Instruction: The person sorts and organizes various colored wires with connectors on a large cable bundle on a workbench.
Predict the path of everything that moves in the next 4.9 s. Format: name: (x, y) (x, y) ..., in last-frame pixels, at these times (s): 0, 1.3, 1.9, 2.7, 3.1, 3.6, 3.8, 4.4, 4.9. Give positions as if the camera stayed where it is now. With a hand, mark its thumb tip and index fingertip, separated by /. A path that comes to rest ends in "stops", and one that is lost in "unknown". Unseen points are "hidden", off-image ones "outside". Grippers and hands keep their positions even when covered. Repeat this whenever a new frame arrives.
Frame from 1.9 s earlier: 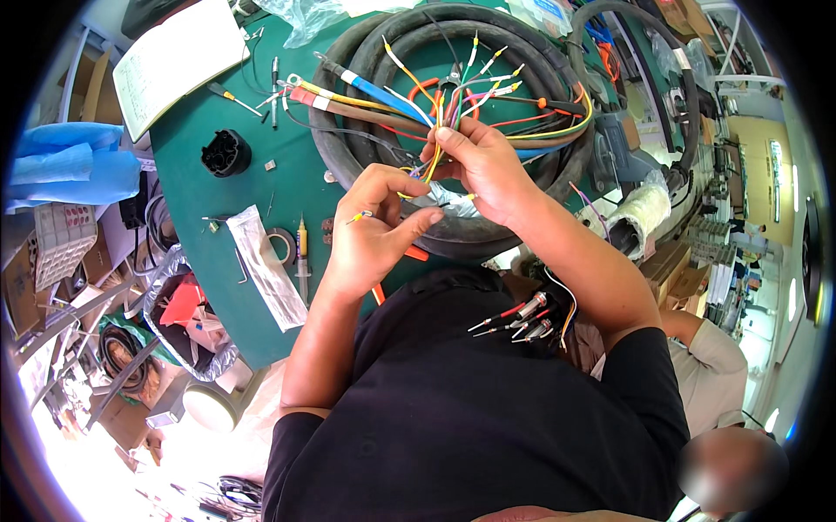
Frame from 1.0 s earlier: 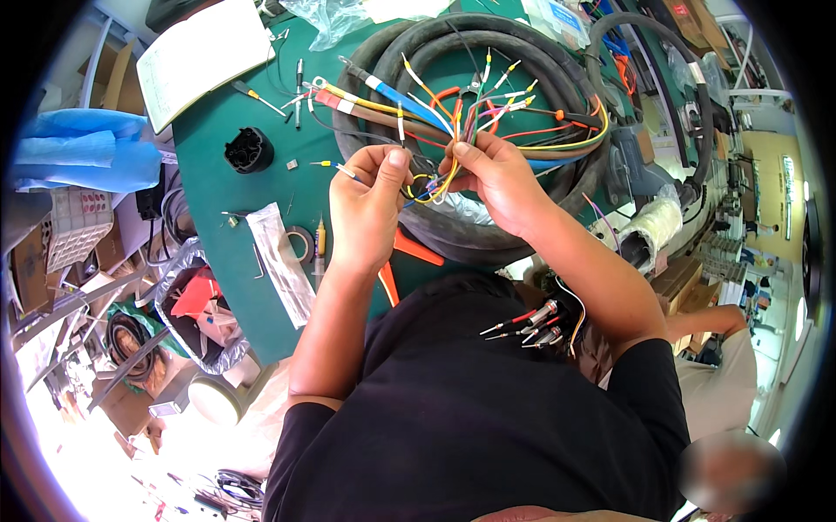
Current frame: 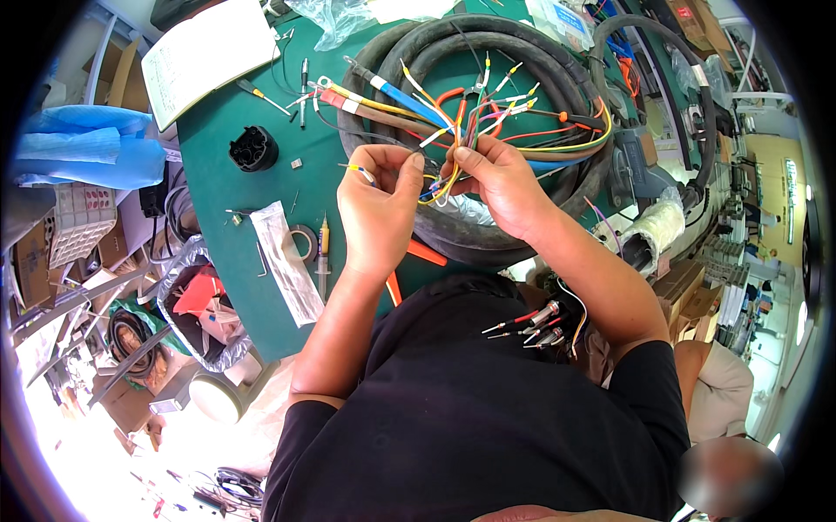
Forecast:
bunch of thin colored wires with connectors: (455, 150) (444, 149) (443, 152) (440, 154) (446, 149) (437, 159) (440, 160) (439, 160) (433, 158)
left hand: (417, 159)/(407, 161) (408, 108)/(411, 110) (412, 110)/(406, 120) (409, 114)/(407, 121) (445, 151)/(442, 153) (422, 150)/(432, 148) (430, 153)/(437, 147) (425, 144)/(426, 143) (416, 124)/(414, 128)
right hand: (460, 149)/(450, 157) (453, 160)/(442, 170) (449, 169)/(438, 178) (447, 171)/(439, 179) (447, 164)/(440, 177) (443, 171)/(441, 178) (445, 167)/(445, 178) (447, 165)/(447, 180) (443, 171)/(442, 188)

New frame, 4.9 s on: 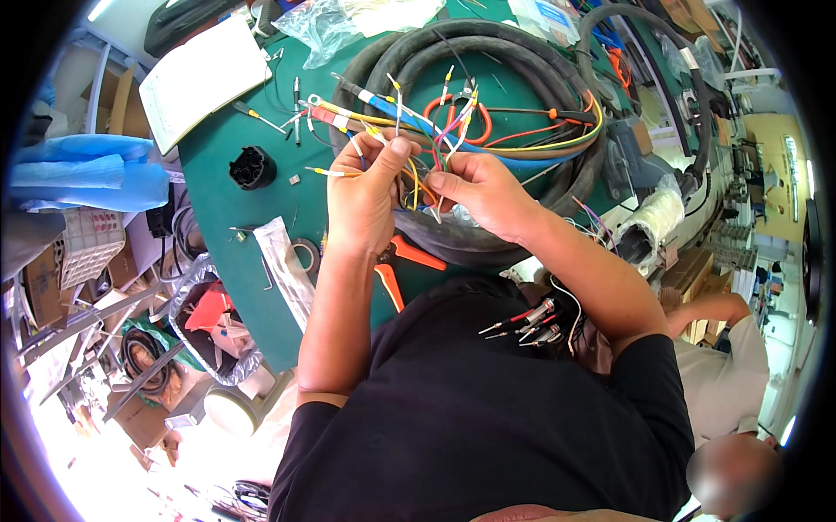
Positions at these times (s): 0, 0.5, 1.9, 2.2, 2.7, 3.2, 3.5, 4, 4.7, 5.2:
left hand: (397, 136)/(397, 139) (382, 136)/(398, 137) (403, 141)/(395, 151) (405, 140)/(395, 152) (412, 142)/(410, 146) (415, 150)/(411, 153) (416, 150)/(410, 153) (417, 152)/(410, 154) (402, 145)/(402, 146) (411, 150)/(409, 140)
right hand: (430, 178)/(431, 194) (427, 183)/(428, 198) (424, 193)/(429, 209) (423, 193)/(428, 210) (421, 197)/(428, 214) (422, 201)/(424, 214) (422, 200)/(425, 215) (421, 199)/(424, 214) (424, 191)/(427, 210) (435, 172)/(428, 183)

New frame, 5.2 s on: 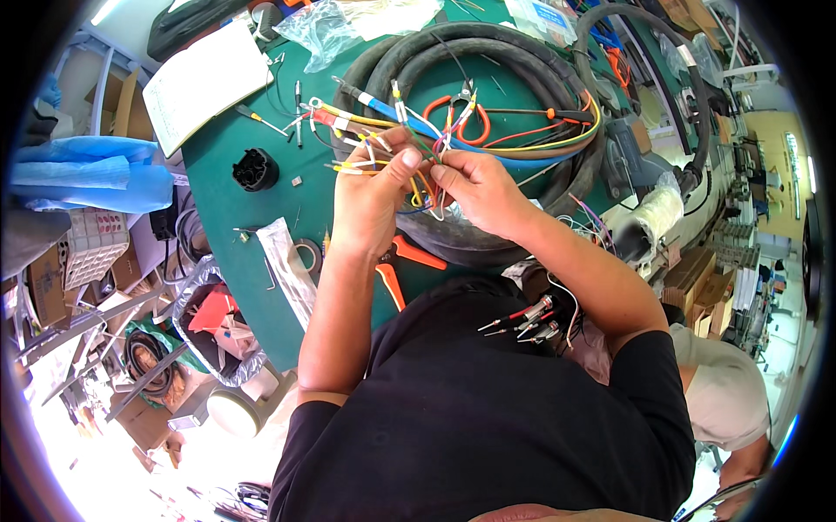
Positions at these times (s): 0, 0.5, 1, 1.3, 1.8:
bunch of thin colored wires with connectors: (422, 163) (422, 165) (415, 172) (394, 222) (390, 227)
left hand: (409, 150)/(407, 140) (410, 156)/(414, 152) (364, 147)/(367, 145) (391, 176)/(393, 175) (375, 158)/(387, 151)
right hand: (433, 171)/(426, 183) (432, 175)/(425, 191) (448, 161)/(432, 169) (444, 201)/(428, 198) (437, 190)/(429, 188)

